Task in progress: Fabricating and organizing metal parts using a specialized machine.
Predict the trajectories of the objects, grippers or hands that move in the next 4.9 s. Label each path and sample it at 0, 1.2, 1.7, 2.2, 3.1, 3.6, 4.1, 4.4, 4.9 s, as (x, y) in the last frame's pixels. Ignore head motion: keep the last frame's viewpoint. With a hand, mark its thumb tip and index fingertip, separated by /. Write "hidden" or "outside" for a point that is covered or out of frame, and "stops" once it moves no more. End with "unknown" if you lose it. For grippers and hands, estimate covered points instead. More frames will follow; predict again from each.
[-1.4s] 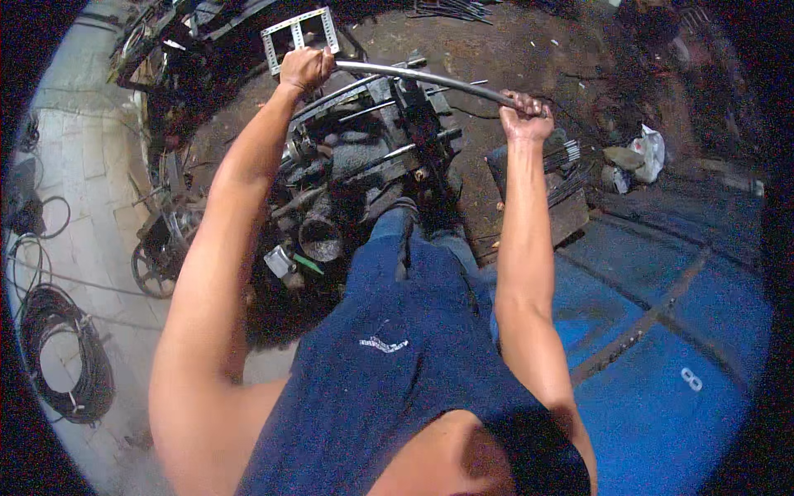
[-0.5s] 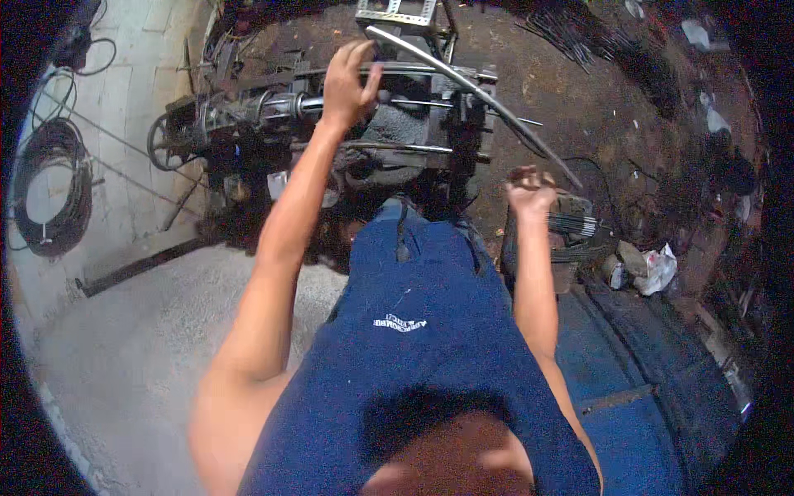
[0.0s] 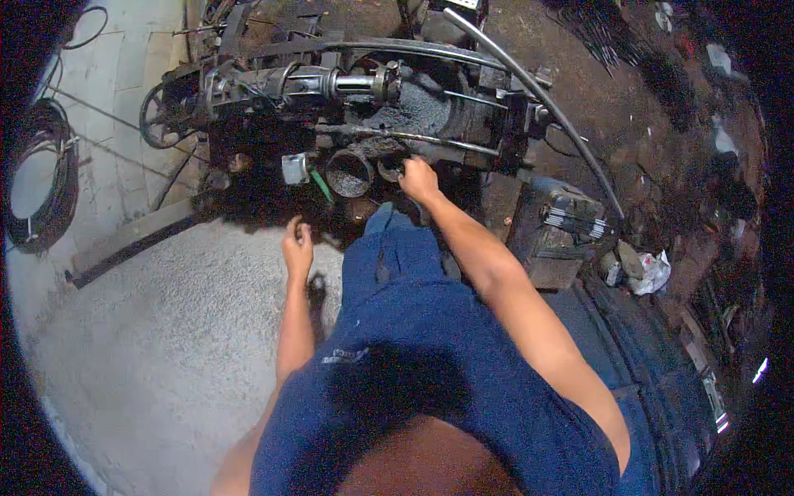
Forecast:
left hand: (305, 224)/(301, 218) (444, 94)/(446, 85) (441, 91)/(445, 85) (442, 95)/(446, 90) (440, 95)/(442, 89) (446, 97)/(446, 86) (445, 98)/(443, 87) (443, 101)/(442, 93) (395, 181)/(398, 170)
right hand: (402, 174)/(406, 169) (474, 101)/(473, 92) (467, 109)/(475, 96) (466, 114)/(483, 108) (481, 122)/(489, 101) (475, 141)/(485, 115) (471, 144)/(483, 121) (459, 179)/(466, 170) (422, 182)/(423, 173)

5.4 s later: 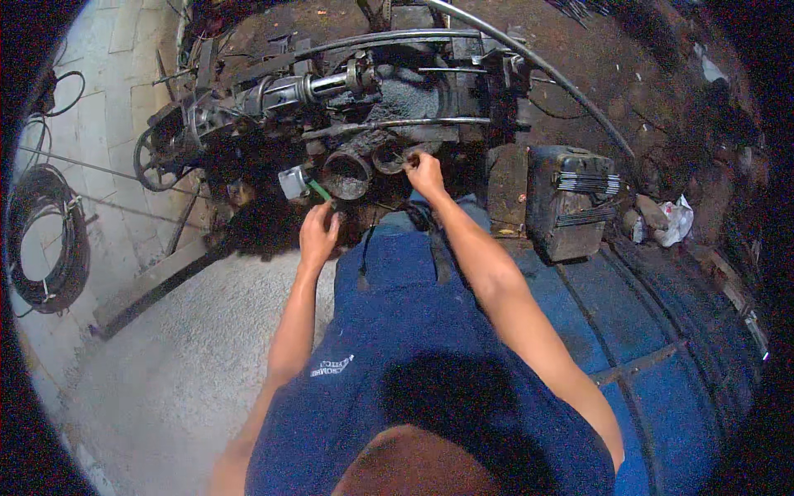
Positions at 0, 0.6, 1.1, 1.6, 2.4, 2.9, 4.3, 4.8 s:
thin metal rod tool: hidden hidden hidden (494, 171) (418, 118) (355, 101) hidden (190, 184)
spoked pulley wheel: (159, 160) (159, 160) (159, 160) (159, 160) (159, 160) (159, 160) (166, 138) (161, 144)
left hand: (335, 215)/(329, 203) (332, 208)/(326, 196) (332, 212)/(325, 200) (350, 186)/(344, 172) (359, 166)/(334, 148) (304, 159)/(274, 144) (157, 141)/(164, 144) (147, 150)/(159, 153)
right hand: (411, 161)/(413, 158) (484, 132)/(489, 141) (483, 143)/(491, 149) (509, 197)/(509, 196) (461, 166)/(459, 162) (399, 143)/(401, 143) (192, 156)/(203, 150) (185, 174)/(180, 173)

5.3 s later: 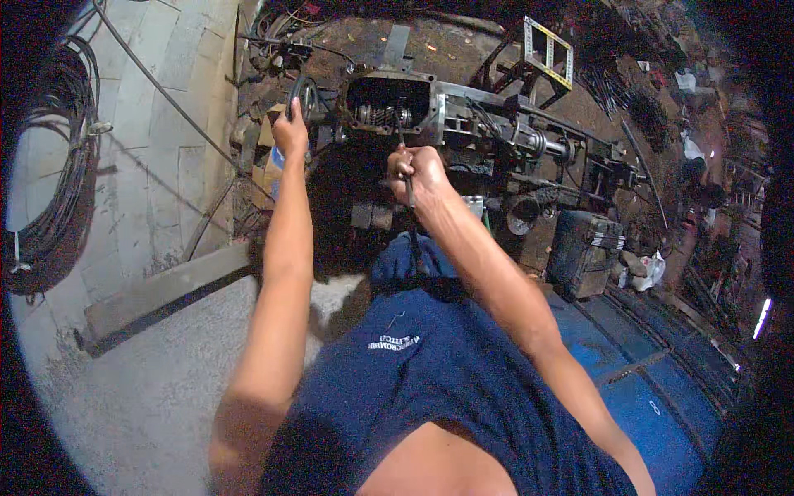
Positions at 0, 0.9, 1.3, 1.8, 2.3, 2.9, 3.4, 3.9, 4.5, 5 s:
thin metal rod tool: (406, 171) (548, 193) (578, 242) hidden hidden hidden hidden hidden hidden hidden
spoked pulley wheel: (301, 102) (311, 89) (322, 119) stops
green switch lever: (490, 221) (490, 221) (490, 221) (469, 224) (514, 215) stops
left hand: (298, 97)/(294, 116) (327, 88)/(298, 81) (462, 210)/(455, 204) (459, 232)/(453, 230) (495, 225)/(497, 231) (538, 138)/(534, 131) (539, 120)/(528, 111) (541, 121)/(530, 111) (545, 121)/(536, 111) (551, 123)/(544, 115)
right hand: (404, 149)/(402, 145) (556, 224)/(548, 224) (577, 267)/(575, 268) (578, 204)/(577, 205) (590, 214)/(588, 217) (629, 159)/(624, 153) (624, 160)/(620, 154) (611, 156)/(610, 152) (610, 151)/(602, 150) (612, 154)/(603, 153)

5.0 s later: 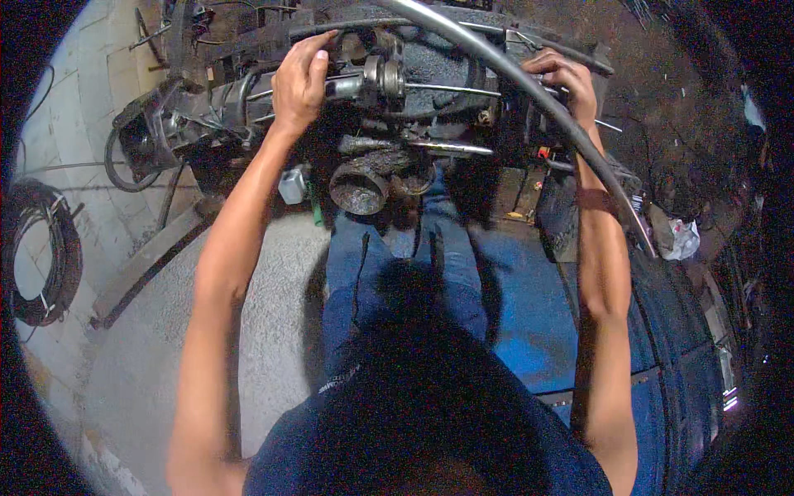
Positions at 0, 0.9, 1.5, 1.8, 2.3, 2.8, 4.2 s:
sliding vise carriage: (519, 107) (498, 101) (484, 101) (489, 100) (480, 102) (505, 108) (506, 124)
left hand: (322, 51)/(328, 34) (313, 57)/(328, 34) (307, 59)/(321, 36) (309, 60)/(322, 33) (310, 57)/(321, 31) (314, 54)/(322, 28) (314, 208)/(302, 199)
right hand: (549, 74)/(530, 72) (553, 73)/(523, 68) (546, 71)/(516, 67) (547, 70)/(516, 67) (544, 69)/(521, 70) (554, 68)/(526, 68) (524, 147)/(532, 143)

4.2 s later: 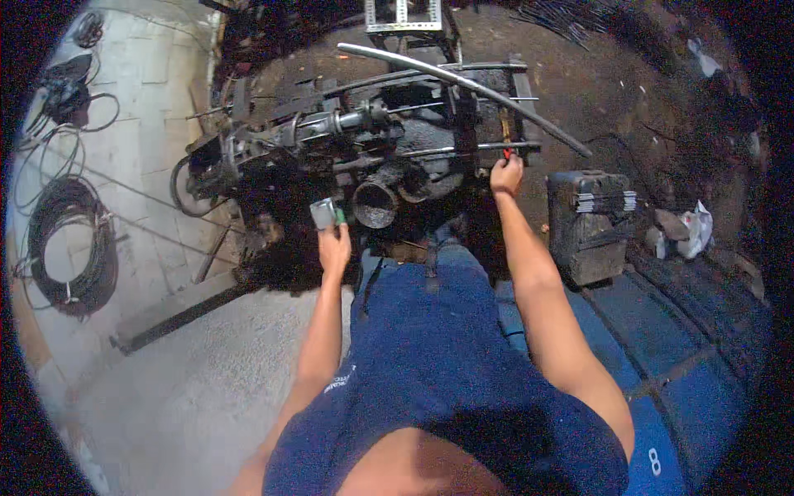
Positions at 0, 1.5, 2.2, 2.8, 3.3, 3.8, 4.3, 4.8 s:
small yellow-handled brush: (506, 135) (410, 125) (448, 164) (447, 161) (442, 164) stops
left hand: (347, 222)/(337, 219) (358, 214)/(352, 211) (358, 214)/(352, 211) (363, 218)/(360, 213) (360, 218)/(355, 215) stops
right hand: (506, 160)/(513, 157) (409, 149)/(417, 149) (449, 175)/(453, 168) (451, 182)/(456, 170) (447, 186)/(454, 174) (447, 183)/(454, 178) (442, 182)/(450, 181) (439, 180)/(446, 180)

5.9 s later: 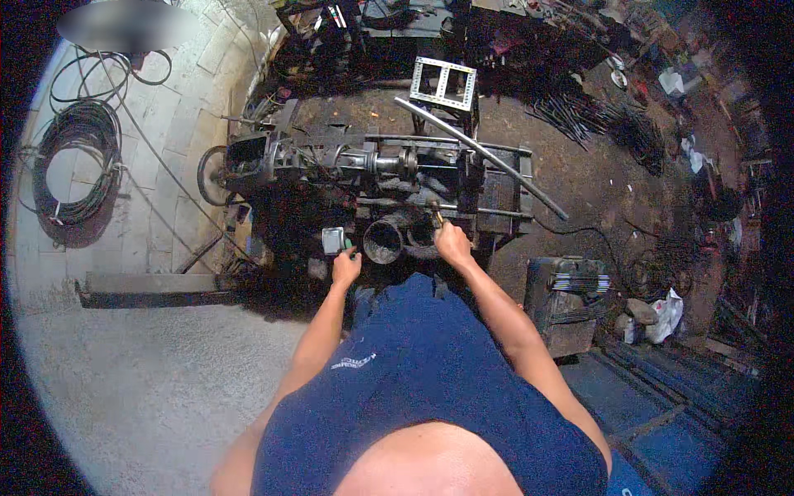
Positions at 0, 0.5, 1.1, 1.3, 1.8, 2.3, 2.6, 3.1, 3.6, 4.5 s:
small yellow-handled brush: (439, 217) (440, 218) (441, 218) (440, 218) (441, 218) (441, 218) (441, 218) (424, 184) (435, 216) (436, 217)
right hand: (440, 230)/(446, 232) (441, 232)/(446, 234) (444, 234)/(447, 231) (444, 234)/(446, 231) (443, 234)/(448, 231) (444, 234)/(448, 230) (442, 231)/(447, 231) (424, 200)/(429, 203) (437, 229)/(442, 226) (439, 232)/(443, 226)

